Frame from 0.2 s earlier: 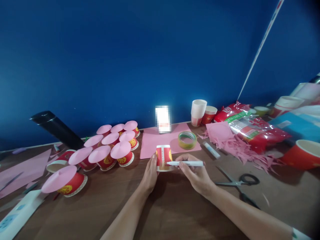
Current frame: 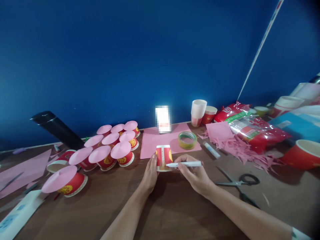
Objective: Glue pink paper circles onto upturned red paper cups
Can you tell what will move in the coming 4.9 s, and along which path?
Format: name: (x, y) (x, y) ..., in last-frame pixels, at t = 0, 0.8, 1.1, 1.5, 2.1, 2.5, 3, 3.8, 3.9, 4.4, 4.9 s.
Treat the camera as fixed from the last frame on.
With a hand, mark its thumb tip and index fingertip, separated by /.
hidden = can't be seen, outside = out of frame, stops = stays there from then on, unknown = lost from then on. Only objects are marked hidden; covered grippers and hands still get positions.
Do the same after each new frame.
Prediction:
white marker pen: (184, 164) (184, 164) (184, 165) (185, 167) (185, 167) (185, 165) (185, 167) (184, 168) (184, 169) stops
right hand: (179, 164)/(177, 165) (179, 164)/(176, 164) (179, 165)/(176, 165) (179, 166)/(177, 167) (180, 166)/(177, 165) (180, 165)/(177, 164) (179, 167)/(177, 166) (179, 168)/(176, 168) stops

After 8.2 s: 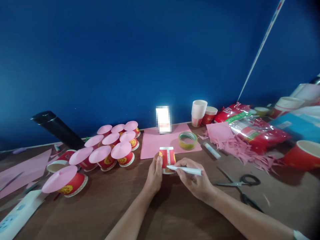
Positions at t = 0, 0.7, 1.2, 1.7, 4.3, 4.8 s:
right hand: (180, 170)/(177, 169) (183, 168)/(180, 168) (183, 167)/(180, 164) stops

